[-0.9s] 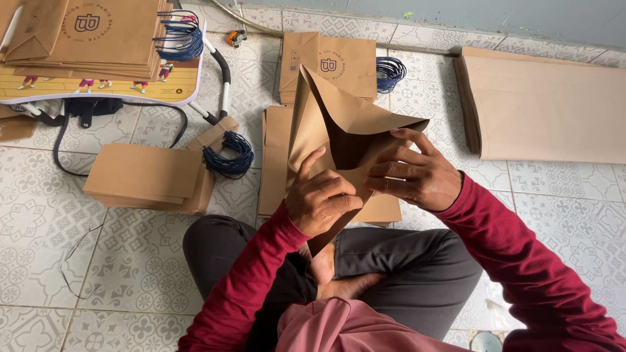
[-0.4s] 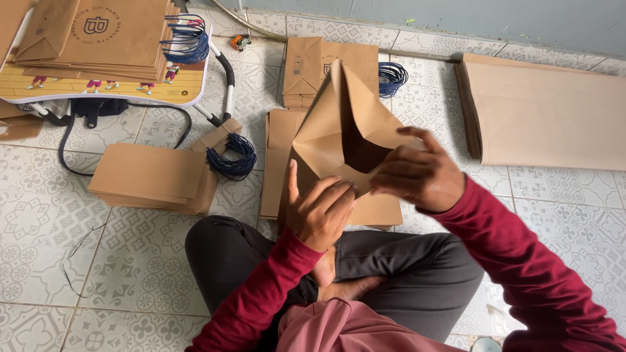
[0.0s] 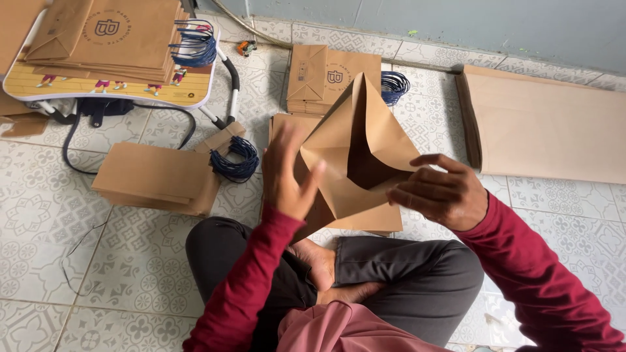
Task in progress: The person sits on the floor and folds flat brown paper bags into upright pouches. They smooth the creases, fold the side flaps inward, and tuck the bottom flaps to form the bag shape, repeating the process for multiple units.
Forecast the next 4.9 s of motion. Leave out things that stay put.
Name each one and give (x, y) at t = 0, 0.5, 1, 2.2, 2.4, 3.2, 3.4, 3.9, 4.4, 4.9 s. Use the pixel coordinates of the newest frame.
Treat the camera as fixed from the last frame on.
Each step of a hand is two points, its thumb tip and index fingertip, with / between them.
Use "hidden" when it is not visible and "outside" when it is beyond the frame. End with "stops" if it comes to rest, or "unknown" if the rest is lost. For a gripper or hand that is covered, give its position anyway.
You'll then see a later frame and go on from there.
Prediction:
brown paper bag with printed logo: (350, 161) (373, 198) (371, 224) (348, 183) (347, 184) (359, 162) (352, 139) (352, 174) (352, 172) (346, 170)
left hand: (321, 162)/(301, 129) (332, 162)/(321, 180) (348, 169)/(357, 165) (302, 223)/(305, 194) (300, 223)/(302, 193) (311, 224)/(303, 202) (296, 216)/(292, 203) (310, 217)/(310, 210) (309, 219)/(293, 184) (307, 209)/(312, 183)
right hand: (393, 199)/(389, 197) (386, 162)/(381, 132) (361, 159)/(367, 161) (388, 246)/(393, 204) (377, 235)/(388, 193) (399, 207)/(414, 183) (404, 186)/(388, 170) (349, 221)/(329, 208) (386, 214)/(373, 184) (380, 213)/(385, 180)

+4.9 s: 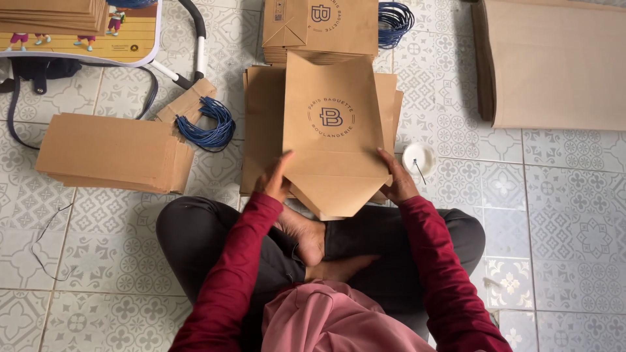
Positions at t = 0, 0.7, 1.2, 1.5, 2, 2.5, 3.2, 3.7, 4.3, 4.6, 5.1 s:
left hand: (292, 181)/(294, 152) (279, 172)/(287, 146) (284, 169)/(291, 162) (284, 166)/(297, 163) (293, 157)/(288, 159) (295, 159)/(290, 155) (311, 168)/(305, 146) (323, 163)/(317, 142) (320, 160)/(318, 138) (313, 174)/(312, 153) (316, 179)/(306, 158)
right hand: (373, 182)/(378, 146) (364, 170)/(360, 146) (363, 164)/(358, 158) (359, 168)/(350, 157) (360, 166)/(363, 160) (364, 155)/(375, 151) (350, 166)/(355, 144) (336, 161)/(345, 140) (324, 162)/(341, 138) (331, 171)/(339, 148) (336, 166)/(345, 142)

